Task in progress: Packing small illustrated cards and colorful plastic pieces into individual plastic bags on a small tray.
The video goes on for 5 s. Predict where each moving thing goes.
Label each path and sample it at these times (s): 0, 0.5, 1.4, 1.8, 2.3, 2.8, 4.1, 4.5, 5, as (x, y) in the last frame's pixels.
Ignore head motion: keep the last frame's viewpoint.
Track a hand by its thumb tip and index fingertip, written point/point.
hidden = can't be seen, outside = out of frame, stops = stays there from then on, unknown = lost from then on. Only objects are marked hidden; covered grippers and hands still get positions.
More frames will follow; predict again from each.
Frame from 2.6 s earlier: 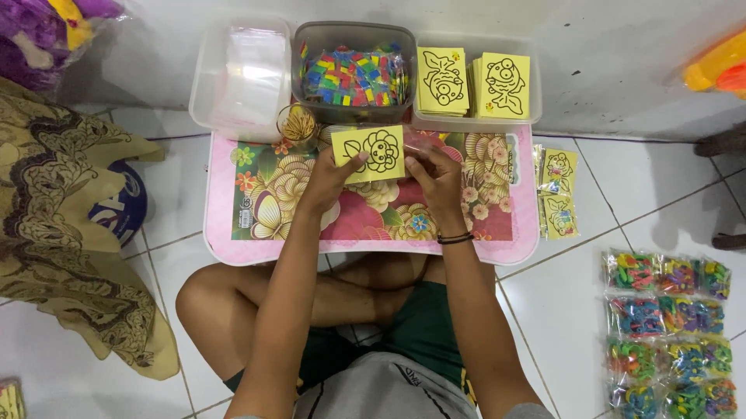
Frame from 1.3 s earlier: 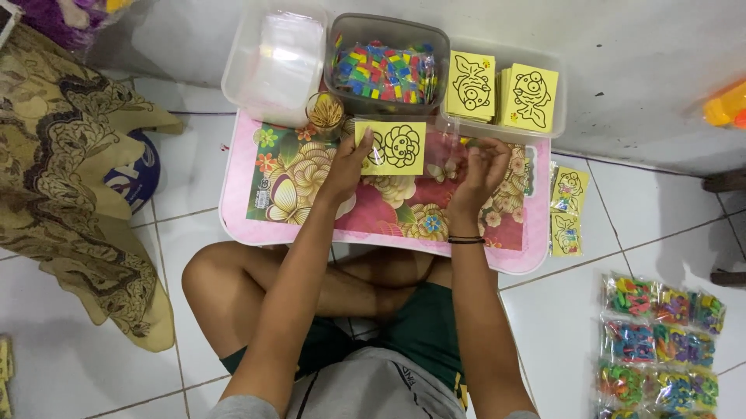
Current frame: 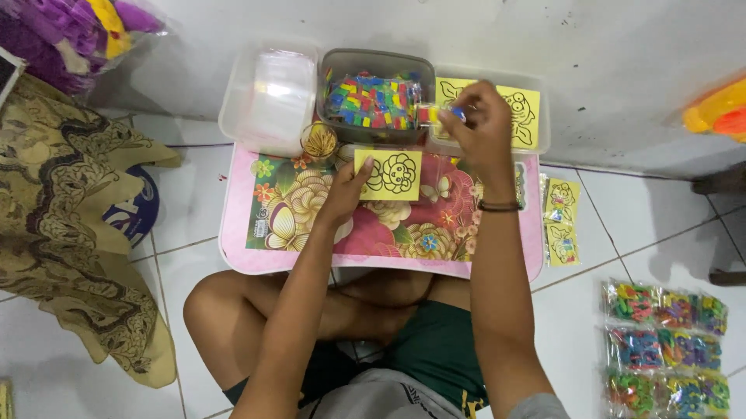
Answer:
yellow flower card in clear plastic bag: (388, 175) (389, 176) (394, 178) (397, 181) (400, 185) (400, 187) (399, 185) (391, 168) (392, 164)
small packet of colorful pieces: (441, 114) (452, 181) (426, 175) (423, 181) (400, 180) (394, 178) (387, 172) (376, 160) (375, 158)
left hand: (366, 162)/(378, 170) (364, 158)/(378, 164) (371, 162)/(382, 175) (371, 168)/(383, 176) (386, 178)/(387, 181) (386, 179)/(389, 183) (381, 168)/(382, 183) (368, 157)/(380, 169) (369, 155)/(380, 169)
right hand: (440, 110)/(457, 103) (454, 180)/(455, 169) (435, 177)/(443, 169) (430, 176)/(451, 164) (405, 178)/(411, 168) (405, 185)/(411, 183) (418, 176)/(425, 174) (478, 163)/(449, 168) (449, 164)/(442, 178)

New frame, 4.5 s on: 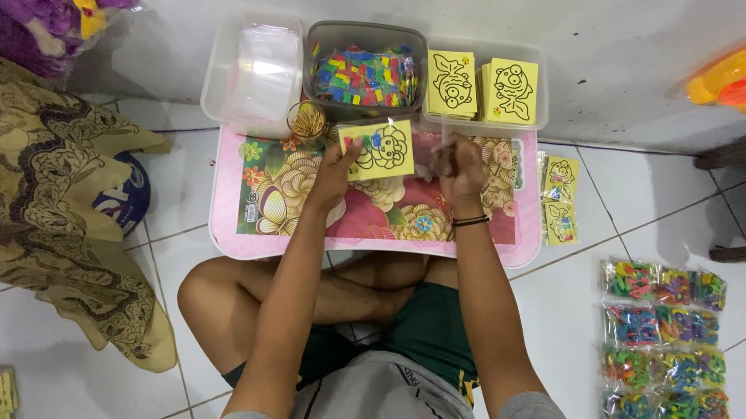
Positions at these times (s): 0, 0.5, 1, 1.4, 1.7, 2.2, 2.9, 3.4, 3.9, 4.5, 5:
yellow flower card in clear plastic bag: (379, 150) (380, 147) (378, 148) (380, 151) (382, 151) (381, 151) (378, 152) (397, 142) (381, 163) (380, 151) (378, 152)
wooden toothpick: hidden hidden hidden hidden hidden hidden hidden hidden (311, 115) (482, 136) (429, 132)
left hand: (355, 139)/(368, 152) (356, 138)/(368, 152) (355, 140)/(367, 151) (359, 143)/(367, 153) (365, 143)/(373, 153) (357, 143)/(370, 152) (362, 144)/(371, 155) (360, 153)/(368, 144) (361, 151)/(375, 146) (356, 136)/(366, 151) (359, 138)/(369, 153)
right hand: (469, 142)/(439, 149) (440, 145)/(433, 160) (443, 139)/(440, 155) (442, 136)/(442, 156) (445, 134)/(443, 155) (461, 130)/(448, 151) (396, 132)/(394, 128) (315, 139)/(315, 134) (324, 127)/(319, 127) (492, 145)/(495, 138) (421, 153)/(424, 147)

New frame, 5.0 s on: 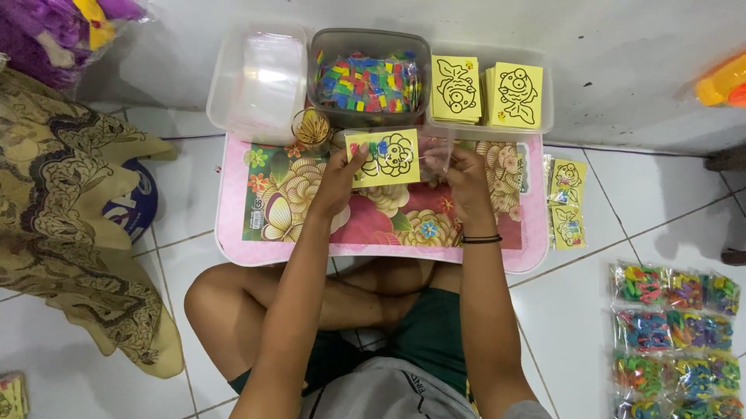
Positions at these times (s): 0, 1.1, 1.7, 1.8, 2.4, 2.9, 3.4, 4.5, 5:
left hand: (365, 144)/(375, 160) (377, 163)/(375, 156) (378, 159)/(375, 155) stops
right hand: (427, 160)/(430, 153) (451, 145)/(431, 155) (456, 151)/(416, 151) (456, 150)/(413, 149) (458, 156)/(416, 147) (438, 151)/(420, 155) (422, 161)/(404, 160) (418, 167)/(403, 162) (410, 173)/(400, 158)

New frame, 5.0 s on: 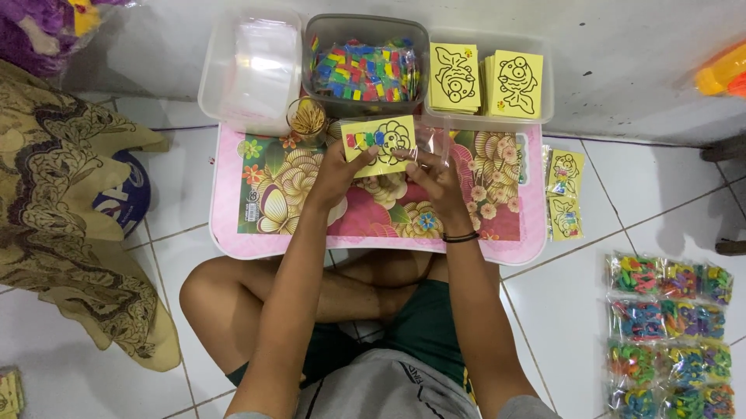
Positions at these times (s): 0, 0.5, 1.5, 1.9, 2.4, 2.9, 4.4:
yellow flower card in clear plastic bag: (381, 145) (381, 146) (387, 157) (387, 145) (391, 182) (392, 180) (395, 165)
small packet of colorful pieces: (366, 140) (367, 141) (373, 149) (374, 141) (391, 195) (390, 194) (394, 178)
left hand: (372, 148)/(374, 145) (373, 146)/(373, 149) (376, 157)/(377, 155) (383, 155)/(384, 154) (377, 152)/(384, 150) (377, 150)/(377, 120) (373, 142)/(373, 157)
right hand: (407, 165)/(396, 150) (412, 156)/(397, 159) (405, 167)/(389, 154) (421, 149)/(449, 124) (417, 153)/(443, 122) (408, 156)/(407, 147) (415, 147)/(418, 159)

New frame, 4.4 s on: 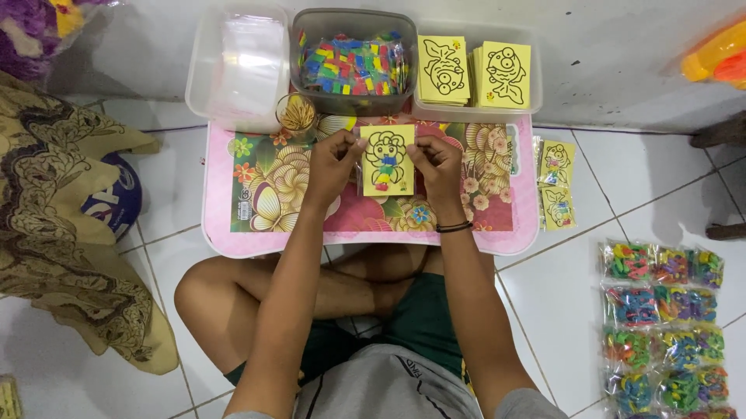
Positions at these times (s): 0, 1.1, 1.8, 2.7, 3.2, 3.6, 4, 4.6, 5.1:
yellow flower card in clear plastic bag: (387, 161) (394, 154) (474, 171) (524, 265) (508, 254) stops
small packet of colorful pieces: (386, 173) (395, 166) (465, 184) (519, 275) hidden hidden hidden hidden hidden
left hand: (364, 138)/(364, 153) (363, 137)/(365, 160) (375, 141)/(378, 157) (384, 140)/(386, 161) (387, 139)/(390, 158) (387, 138)/(390, 157) (384, 140)/(386, 151) (360, 142)/(363, 150) (369, 156)/(351, 117)
right hand: (407, 142)/(409, 154) (408, 143)/(408, 137) (484, 166)/(485, 161) (533, 266)/(541, 260) (514, 246)/(519, 246) (528, 243)/(536, 240) (596, 187)/(620, 177) (387, 69)/(387, 48) (215, 97)/(212, 86)

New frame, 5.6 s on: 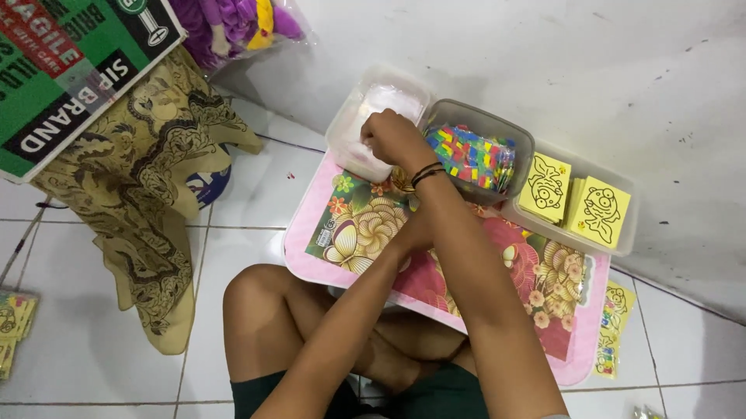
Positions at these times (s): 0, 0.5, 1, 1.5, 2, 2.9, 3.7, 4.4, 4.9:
empty clear plastic bag: hidden hidden (401, 128) (484, 226) (492, 246) (481, 244) (486, 243) stops
left hand: (453, 235)/(448, 206) (462, 217)/(461, 230) (457, 217)/(452, 228) (467, 199)/(461, 233) (474, 247)/(467, 250) (474, 228)/(473, 237) (482, 242)/(479, 240) (478, 243)/(477, 237) (487, 238)/(482, 240)
right hand: (367, 143)/(368, 147) (405, 129)/(404, 125) (396, 121)/(386, 121) (518, 214)/(512, 218) (515, 227)/(510, 229) (502, 248)/(496, 254) (504, 243)/(505, 248) (541, 236)/(533, 236) (544, 211)/(575, 215)

